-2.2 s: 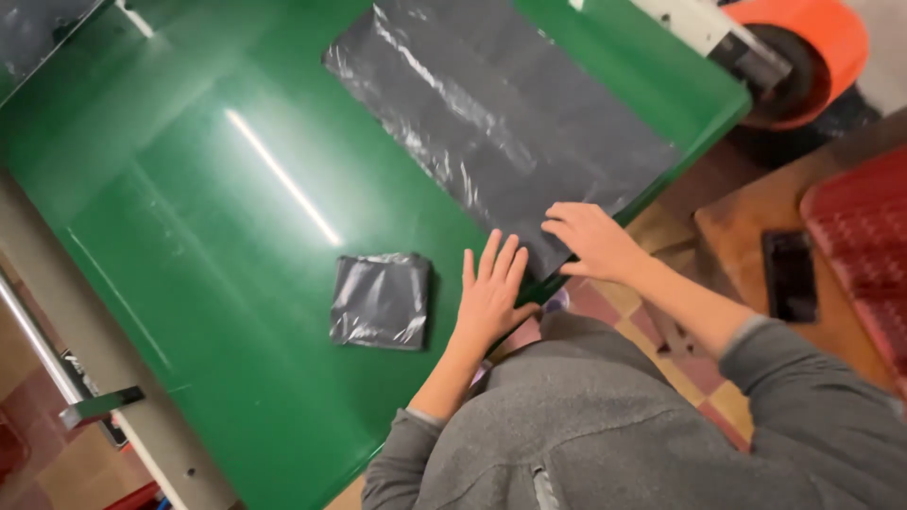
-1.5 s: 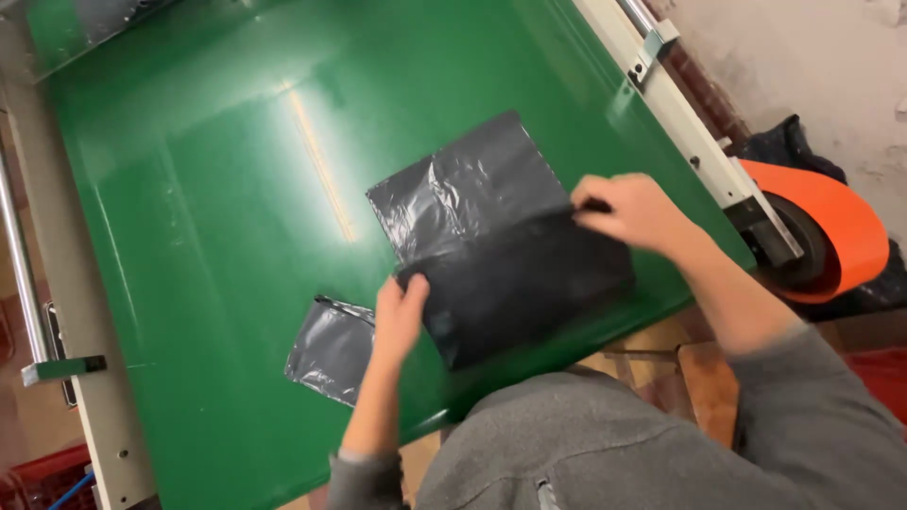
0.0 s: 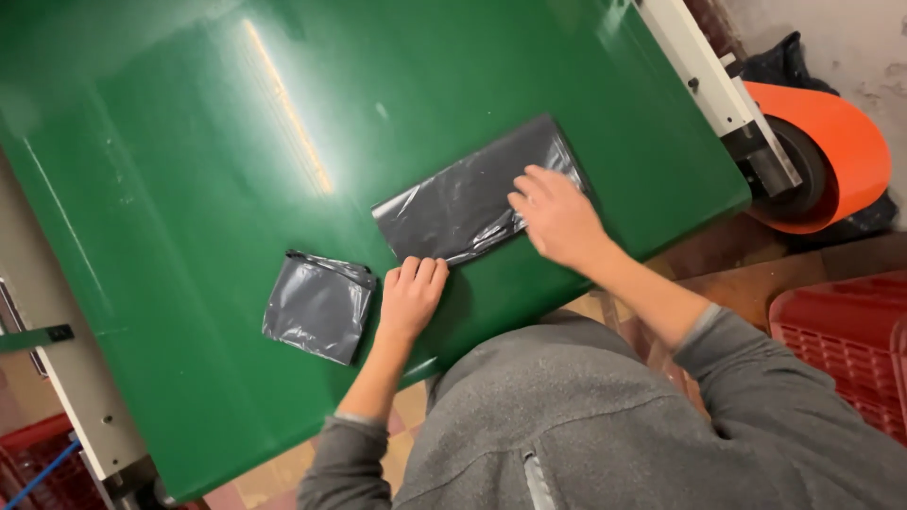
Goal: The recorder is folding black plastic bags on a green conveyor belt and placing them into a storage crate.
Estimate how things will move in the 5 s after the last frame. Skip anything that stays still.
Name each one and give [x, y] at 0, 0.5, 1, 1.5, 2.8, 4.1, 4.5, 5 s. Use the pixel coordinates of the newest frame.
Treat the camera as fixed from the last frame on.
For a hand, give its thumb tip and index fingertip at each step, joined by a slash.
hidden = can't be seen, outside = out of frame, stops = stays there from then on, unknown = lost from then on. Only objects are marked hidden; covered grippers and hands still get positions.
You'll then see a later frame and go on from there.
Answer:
black plastic bag: [319, 307] [319, 307] [319, 307] [319, 307] outside hidden hidden hidden
black plastic bag: [475, 195] [563, 251] [568, 277] [305, 437] outside outside outside hidden
left hand: [443, 272]/[438, 257] [509, 213]/[522, 251] [531, 252]/[515, 249] [277, 390]/[259, 386] outside outside outside outside
right hand: [527, 220]/[514, 199] [582, 294]/[570, 285] [602, 271]/[599, 267] [369, 386]/[367, 356] outside outside [352, 457]/[344, 449] [339, 493]/[334, 474]

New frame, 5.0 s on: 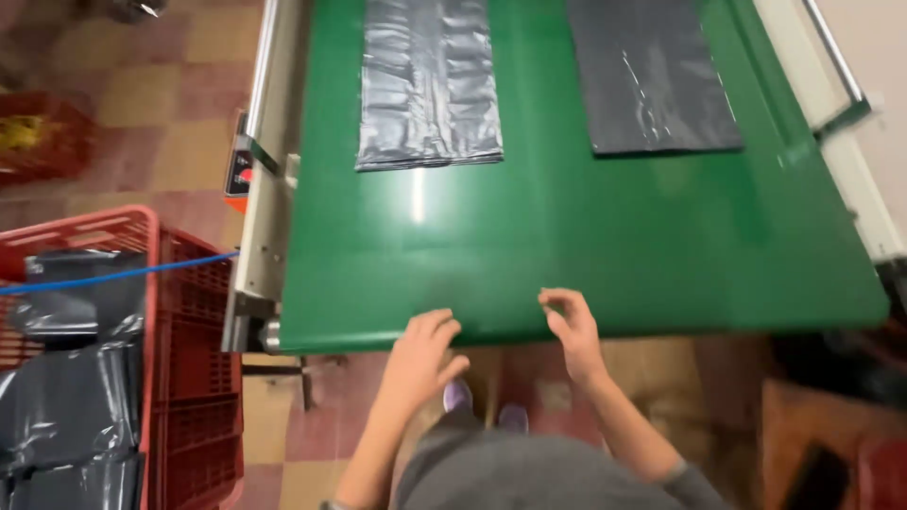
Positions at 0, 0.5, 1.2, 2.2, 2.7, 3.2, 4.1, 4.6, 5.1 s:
black plastic bag: [428, 78] [406, 189] [406, 210] [448, 206] [434, 208] [473, 206] [504, 223] [465, 251] [465, 251]
black plastic bag: [655, 68] [655, 68] [655, 68] [655, 68] [655, 68] [655, 68] [655, 68] [710, 179] [636, 212]
left hand: [465, 366]/[456, 328] [471, 329]/[456, 273] [374, 365]/[379, 357] [402, 167]/[397, 150] [320, 200]/[376, 197] [410, 254]/[410, 249] [516, 238]/[504, 219] [651, 334]/[653, 312] [552, 161]/[550, 162]
right hand: [548, 319]/[547, 303] [515, 280]/[516, 261] [515, 345]/[511, 327] [484, 152]/[484, 139] [491, 216]/[484, 205] [467, 254]/[453, 225] [587, 297]/[593, 264] [788, 337]/[780, 305] [694, 147]/[696, 136]

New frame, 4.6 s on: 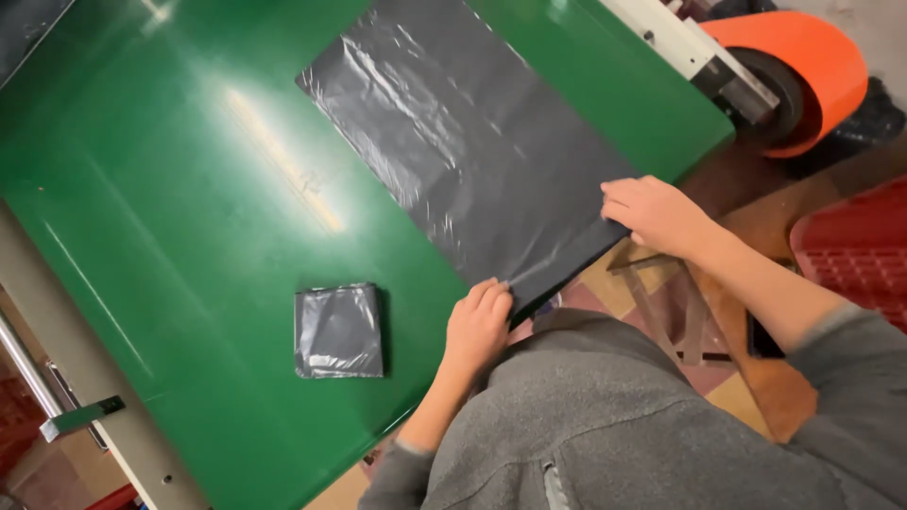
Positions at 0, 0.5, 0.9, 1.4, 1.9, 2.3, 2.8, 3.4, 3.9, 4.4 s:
black plastic bag: [339, 331] [339, 331] [339, 331] [339, 331] [339, 331] [339, 331] [339, 331] [332, 368] [328, 393] outside
black plastic bag: [468, 149] [441, 203] [455, 208] [441, 191] [457, 181] [514, 211] [516, 223] [270, 418] [295, 428] outside
left hand: [518, 315]/[507, 294] [325, 203]/[328, 199] [333, 186]/[311, 187] [333, 241]/[382, 203] [438, 271]/[429, 259] [476, 197]/[485, 228] [479, 209]/[458, 211] [232, 417]/[212, 423] [271, 419]/[253, 409] outside
right hand: [634, 234]/[610, 211] [440, 109]/[435, 94] [436, 114]/[426, 85] [487, 152]/[476, 143] [508, 214]/[484, 194] [541, 270]/[527, 264] [561, 233]/[561, 236] [289, 411]/[285, 390] [313, 421]/[287, 390] outside

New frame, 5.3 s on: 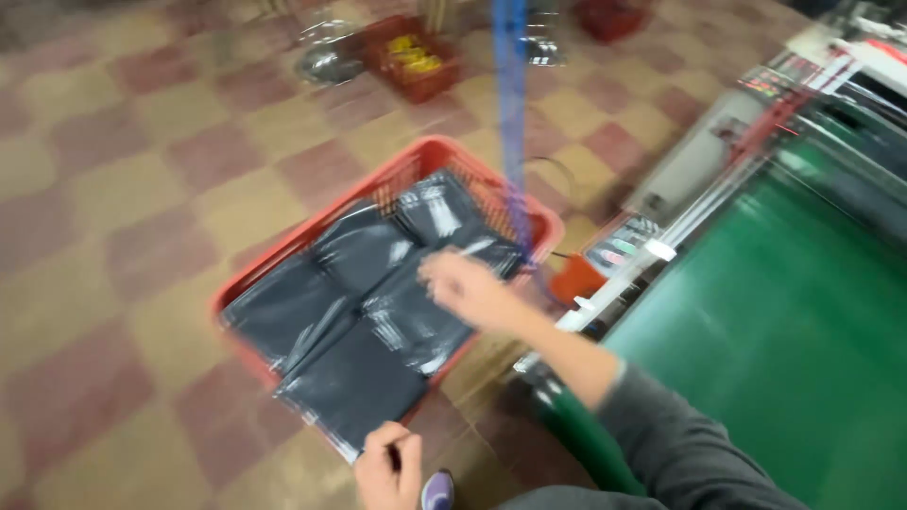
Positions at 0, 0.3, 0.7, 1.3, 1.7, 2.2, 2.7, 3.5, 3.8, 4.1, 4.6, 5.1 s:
black plastic bag: hidden hidden outside outside outside [825, 410] outside [798, 453] [829, 459] [867, 480] outside outside
left hand: [413, 434]/[401, 433] [591, 419]/[581, 429] outside/[780, 507] outside outside outside outside [775, 353]/[758, 336] [832, 444]/[813, 427] [721, 364]/[751, 389] [767, 490]/[764, 485] [847, 487]/[821, 493]
right hand: [437, 290]/[426, 276] [653, 446]/[640, 422] outside outside outside outside outside [869, 431]/[896, 420] [868, 423]/[878, 409] outside outside outside

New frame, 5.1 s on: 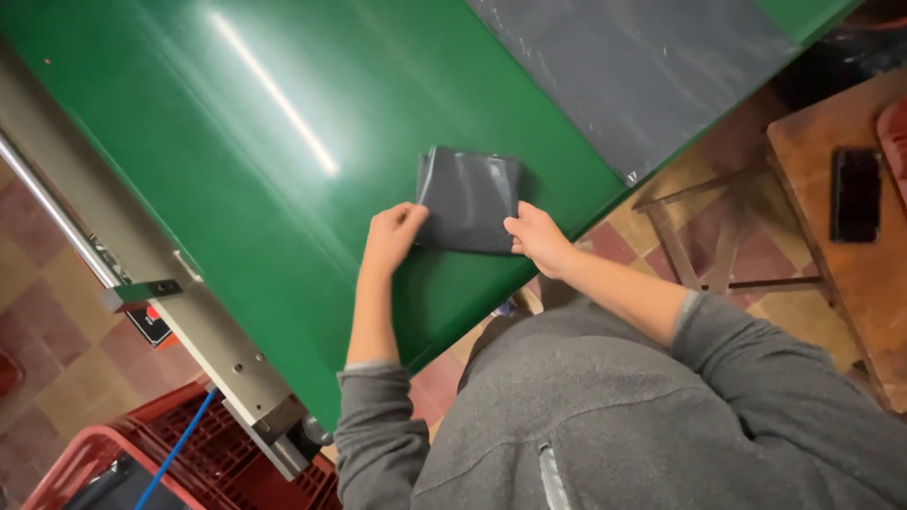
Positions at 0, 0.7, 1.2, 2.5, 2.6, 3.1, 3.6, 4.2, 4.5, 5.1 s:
black plastic bag: [469, 201] [381, 291] [381, 291] [381, 291] [381, 291] [381, 291] [381, 291] [381, 291] [381, 291] [400, 308]
black plastic bag: [631, 64] [563, 79] [544, 85] [523, 101] [516, 98] [524, 88] [574, 114] [592, 135] [547, 212] [351, 372]
left hand: [414, 205]/[423, 219] [603, 276]/[602, 226] [544, 235]/[539, 226] [407, 105]/[453, 82] [386, 124]/[435, 97] [498, 170]/[490, 150] [534, 102]/[543, 138] [549, 122]/[535, 120] [515, 224]/[504, 221] [320, 349]/[299, 351]
right hand: [507, 219]/[495, 209] [655, 230]/[655, 162] [718, 151]/[706, 137] [534, 12]/outside [574, 53]/[581, 41] [586, 98]/[578, 88] [589, 186]/[583, 189] [611, 157]/[609, 157] [568, 213]/[567, 193] [380, 349]/[368, 307]

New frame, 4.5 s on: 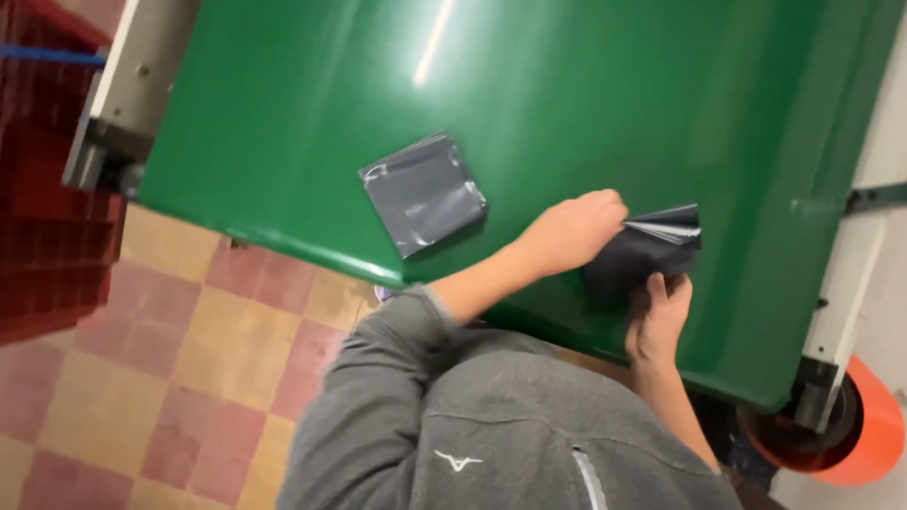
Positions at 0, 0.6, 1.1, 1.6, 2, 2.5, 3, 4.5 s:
black plastic bag: [422, 194] [432, 222] [441, 247] outside hidden hidden hidden hidden
black plastic bag: [645, 252] [369, 225] [331, 284] outside outside outside outside hidden
black plastic bag: hidden hidden hidden hidden hidden hidden outside [163, 110]
left hand: [619, 233]/[612, 222] [373, 183]/[357, 169] [359, 252]/[351, 233] outside outside outside [12, 270]/[10, 251] [269, 249]/[263, 242]
right hand: [655, 273]/[668, 258] [414, 228]/[435, 190] [389, 252]/[393, 201] outside outside outside [270, 313]/[271, 291] [260, 252]/[266, 192]

